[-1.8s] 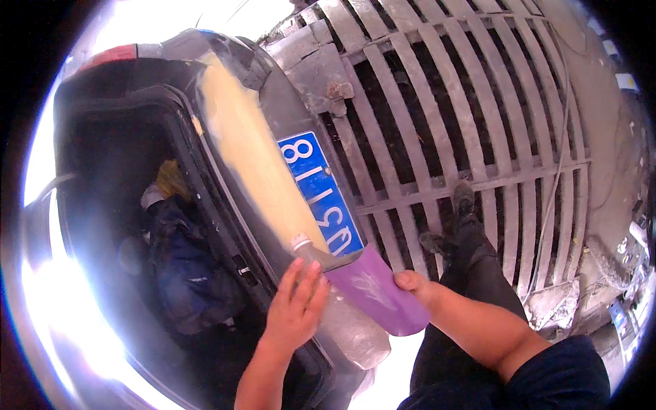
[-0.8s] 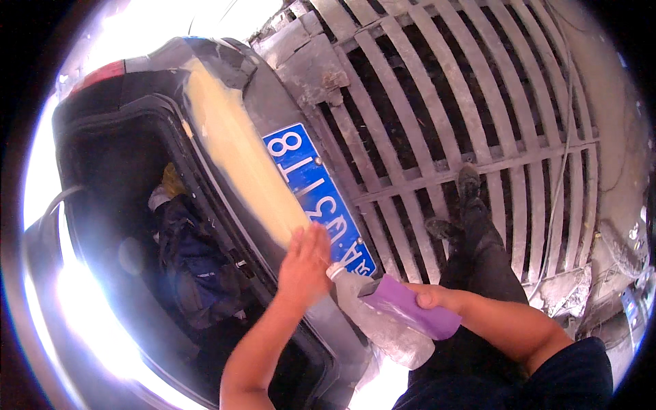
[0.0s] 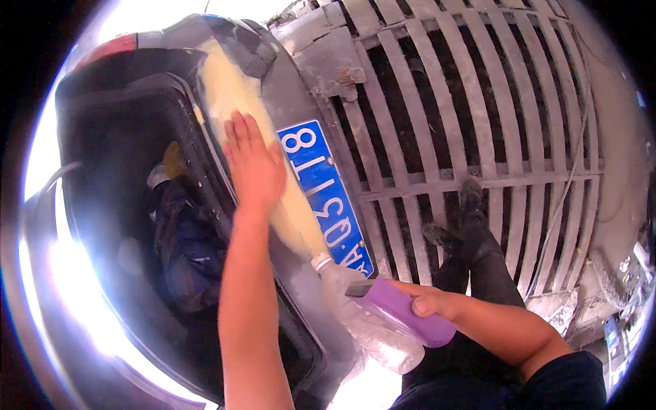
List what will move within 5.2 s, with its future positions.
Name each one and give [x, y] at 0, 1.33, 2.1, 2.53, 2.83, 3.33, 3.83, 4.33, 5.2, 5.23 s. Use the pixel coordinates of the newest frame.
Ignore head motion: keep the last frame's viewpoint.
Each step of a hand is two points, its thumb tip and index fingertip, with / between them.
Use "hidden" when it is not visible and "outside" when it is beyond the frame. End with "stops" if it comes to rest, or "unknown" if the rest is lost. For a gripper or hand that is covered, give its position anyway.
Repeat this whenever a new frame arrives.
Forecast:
clear plastic water bottle with white cap: [369, 321] [349, 269] [295, 200] [237, 247] [179, 212] [180, 195] [180, 193] [178, 193] [152, 124] [152, 121]
sanding block with purple sandpaper: [402, 311] [392, 259] [340, 199] [306, 177] [295, 180] [285, 185] [294, 203] [290, 201] [239, 91] [245, 104]
left hand: [274, 144]/[244, 115] [312, 189]/[303, 149] [286, 223]/[273, 197] [229, 207]/[219, 190] [188, 212]/[185, 192] [183, 203]/[184, 179] [179, 202]/[186, 179] [177, 201]/[182, 177] [147, 125]/[160, 109] [146, 123]/[160, 108]
right hand: [415, 308]/[359, 291] [406, 247]/[354, 241] [327, 166]/[306, 195] [285, 160]/[289, 157] [294, 207]/[287, 161] [284, 206]/[268, 163] [294, 224]/[276, 185] [289, 223]/[274, 182] [236, 111]/[235, 78] [241, 126]/[237, 91]

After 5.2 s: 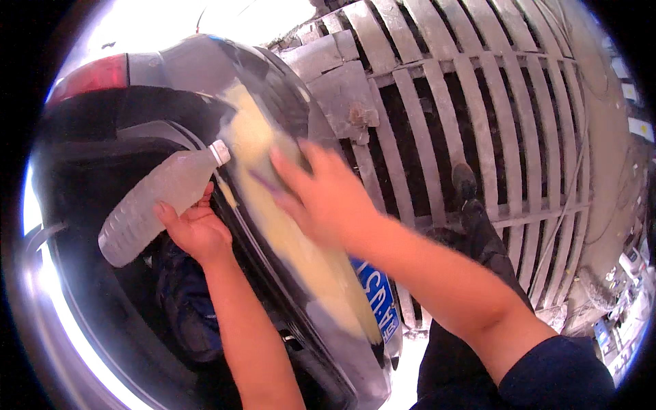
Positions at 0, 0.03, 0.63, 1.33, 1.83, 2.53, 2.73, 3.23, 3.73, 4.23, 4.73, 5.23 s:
clear plastic water bottle with white cap: [159, 201] [157, 196] [163, 190] [165, 189] [166, 203] [156, 180] stops
sanding block with purple sandpaper: [285, 172] [297, 193] [309, 217] [258, 96] [264, 119] [250, 100] [252, 98] [233, 90] [262, 110] [242, 73] [253, 106] [261, 93]
left hand: [154, 206]/[165, 175] [151, 203]/[163, 172] [149, 201]/[164, 176] [156, 201]/[169, 174] [160, 212]/[170, 188] [143, 193]/[154, 170] stops
right hand: [282, 198]/[278, 153] [292, 219]/[284, 174] [303, 241]/[288, 193] [268, 125]/[246, 93] [279, 136]/[248, 109] [271, 123]/[233, 96] [274, 123]/[239, 94] [252, 116]/[226, 85] [263, 131]/[243, 99] [248, 108]/[239, 75] [253, 123]/[248, 92] [257, 116]/[256, 83]

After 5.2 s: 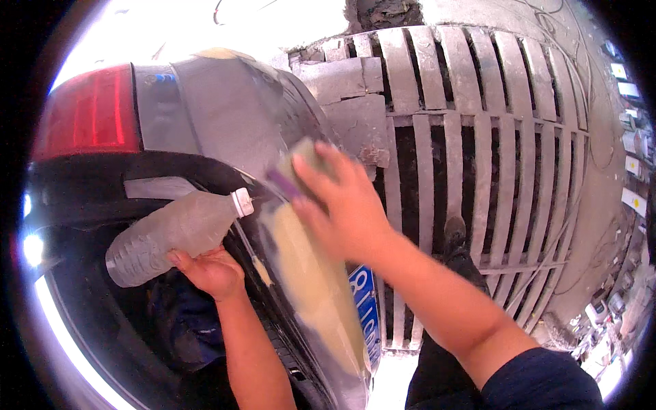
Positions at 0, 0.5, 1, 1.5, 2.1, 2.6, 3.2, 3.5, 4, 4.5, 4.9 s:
sanding block with purple sandpaper: [304, 176] [300, 141] [312, 213] [305, 199] [291, 197] [323, 237] [298, 178] [322, 241] [302, 189] [296, 168] [301, 165]
left hand: [164, 258]/[169, 220] [163, 255]/[168, 218] [164, 259]/[171, 220] [164, 258]/[169, 218] [161, 260]/[166, 221] [164, 265]/[160, 225] [164, 257]/[162, 217] [161, 259]/[162, 219] [159, 253]/[161, 214] stops
right hand: [299, 204]/[299, 162] [294, 179]/[297, 140] [305, 232]/[299, 190] [311, 236]/[291, 200] [311, 221]/[278, 195] [329, 258]/[307, 227] [302, 217]/[291, 175] [319, 270]/[312, 232] [302, 231]/[297, 190] [293, 216]/[292, 170] [294, 212]/[294, 170]

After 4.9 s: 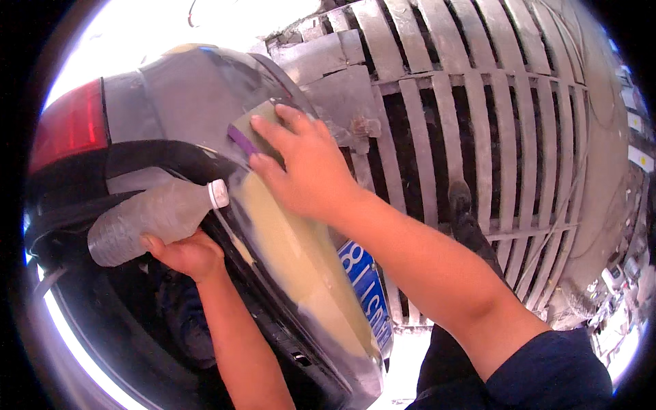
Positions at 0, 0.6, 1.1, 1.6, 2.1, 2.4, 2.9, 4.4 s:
clear plastic water bottle with white cap: [154, 220] [157, 220] [155, 218] [152, 214] [180, 264] [183, 257] [181, 260] [177, 255]
sanding block with purple sandpaper: [265, 134] [304, 227] [326, 267] [337, 285] [337, 286] [291, 199] [311, 236] [362, 333]
left hand: [138, 241]/[144, 204] [139, 242]/[144, 203] [139, 237]/[143, 202] [143, 239]/[145, 203] [169, 289]/[164, 247] [170, 284]/[166, 242] [172, 282]/[167, 241] [167, 277]/[163, 236]
right hand: [265, 184]/[258, 141] [300, 257]/[289, 217] [320, 290]/[308, 258] [334, 302]/[321, 280] [334, 300]/[320, 277] [294, 231]/[280, 198] [313, 255]/[295, 227] [354, 340]/[349, 326]

